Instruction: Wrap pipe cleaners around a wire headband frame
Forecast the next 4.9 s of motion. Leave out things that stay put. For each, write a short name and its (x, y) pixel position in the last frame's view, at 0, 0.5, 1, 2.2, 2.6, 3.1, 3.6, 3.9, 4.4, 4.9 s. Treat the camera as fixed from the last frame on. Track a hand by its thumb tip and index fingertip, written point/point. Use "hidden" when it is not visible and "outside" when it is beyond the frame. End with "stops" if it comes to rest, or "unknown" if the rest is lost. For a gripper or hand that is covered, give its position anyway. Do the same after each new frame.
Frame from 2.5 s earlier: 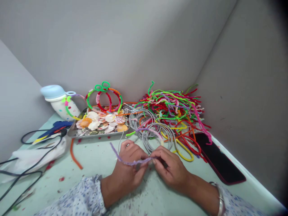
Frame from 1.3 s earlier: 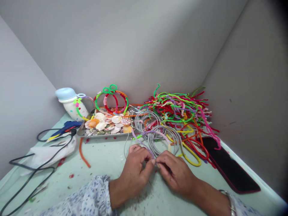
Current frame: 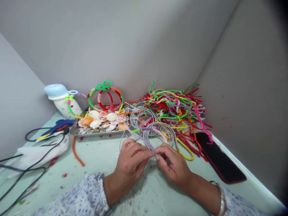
partly wrapped wire headband: (156, 131) (156, 131) (158, 130) (165, 128) (165, 127) (163, 134) (162, 130) (161, 131) (160, 131) (166, 126)
purple pipe cleaner: (145, 139) (148, 143) (147, 148) (153, 157) (155, 156) (155, 159) (154, 150) (154, 151) (154, 153) (153, 155)
left hand: (148, 155)/(155, 155) (147, 154)/(156, 154) (148, 154)/(155, 154) (149, 156)/(155, 158) (150, 154)/(156, 156) (151, 158)/(155, 163) (147, 155)/(153, 151) (152, 154)/(156, 154) (155, 156)/(154, 159) (156, 157)/(155, 161)
right hand: (158, 156)/(155, 156) (158, 156)/(155, 155) (158, 156)/(154, 155) (160, 159)/(156, 157) (161, 157)/(157, 155) (162, 160)/(156, 158) (164, 150)/(160, 149) (161, 153)/(158, 152) (160, 156)/(155, 153) (161, 158)/(154, 155)

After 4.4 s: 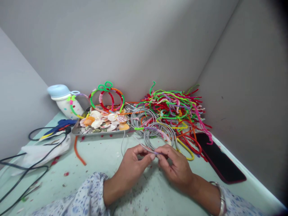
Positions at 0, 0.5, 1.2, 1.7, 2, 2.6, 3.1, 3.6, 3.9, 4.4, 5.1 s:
partly wrapped wire headband: (160, 131) (166, 127) (168, 127) (170, 127) (169, 127) (174, 124) (198, 107) (196, 104) (193, 104) (189, 106) (185, 109)
purple pipe cleaner: (154, 152) (154, 154) (156, 149) (162, 141) (160, 139) (161, 137) (185, 121) (182, 121) (179, 120) (176, 122) (171, 125)
bunch of bare wire headband frames: (160, 137) (160, 137) (160, 137) (160, 137) (160, 137) (160, 137) (160, 137) (160, 137) (160, 140) (159, 143) (146, 121)
left hand: (155, 155)/(154, 159) (157, 156)/(155, 160) (145, 146)/(149, 144) (153, 164)/(152, 158) (153, 167)/(146, 162) (138, 149)/(140, 152) (160, 128)/(165, 126) (177, 132)/(182, 125) (164, 126)/(165, 124) (156, 134)/(156, 129) (145, 107)/(144, 102)
right hand: (161, 155)/(155, 153) (161, 158)/(155, 154) (166, 146)/(163, 142) (169, 138)/(168, 136) (174, 134)/(172, 132) (179, 131)/(177, 130) (210, 118)/(206, 116) (209, 115)/(205, 113) (205, 115)/(202, 114) (201, 116)/(198, 114) (195, 117)/(192, 116)

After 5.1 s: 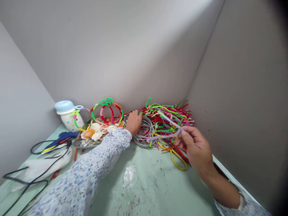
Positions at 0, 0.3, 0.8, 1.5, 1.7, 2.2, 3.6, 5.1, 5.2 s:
partly wrapped wire headband: (174, 124) (171, 126) (165, 131) (152, 144) (153, 143) (154, 144) (153, 148) stops
purple pipe cleaner: (163, 137) (161, 141) (146, 156) (138, 183) (135, 184) (134, 165) (140, 161) (142, 161) (142, 161)
left hand: (142, 119)/(141, 114) (143, 121)/(143, 114) (147, 144)/(149, 138) (146, 161)/(147, 160) (147, 163)/(148, 162) (147, 164)/(147, 165) (148, 171)/(146, 174) (147, 167)/(145, 172) (147, 167)/(144, 173)
right hand: (181, 131)/(180, 130) (177, 133)/(175, 133) (168, 146)/(166, 144) (153, 163)/(149, 163) (152, 164)/(149, 164) (153, 165)/(149, 166) (153, 174)/(149, 172) stops

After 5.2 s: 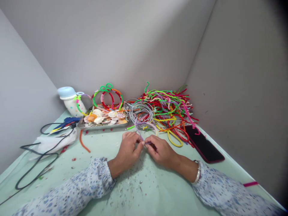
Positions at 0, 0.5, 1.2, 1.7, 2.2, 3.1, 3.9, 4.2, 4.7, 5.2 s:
right hand: (148, 146)/(145, 145) (148, 145)/(145, 145) (149, 143)/(146, 142) (149, 143)/(147, 140) (150, 143)/(148, 141) (150, 143)/(148, 143) (149, 144)/(148, 142) (148, 144)/(147, 142) (149, 144)/(148, 142) (149, 142)/(148, 140)

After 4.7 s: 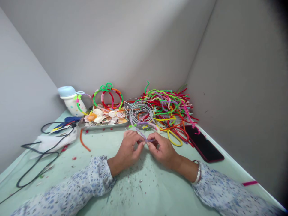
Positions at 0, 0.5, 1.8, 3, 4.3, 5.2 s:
purple pipe cleaner: (144, 138) (144, 137) (142, 133) (144, 138) stops

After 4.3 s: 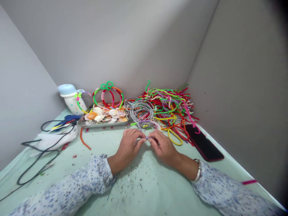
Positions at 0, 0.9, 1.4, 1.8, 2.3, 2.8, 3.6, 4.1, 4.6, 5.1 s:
partly wrapped wire headband: (154, 124) (154, 123) (154, 123) (154, 123) (155, 124) (154, 124) (154, 124) (156, 123) (159, 122) (164, 119)
left hand: (146, 139)/(145, 140) (145, 138)/(146, 139) (144, 138)/(145, 141) (144, 138)/(145, 141) (142, 140)/(147, 141) (144, 138)/(147, 139) (140, 135)/(142, 134) (146, 137)/(146, 139) (146, 138)/(144, 142) (146, 140)/(145, 145)

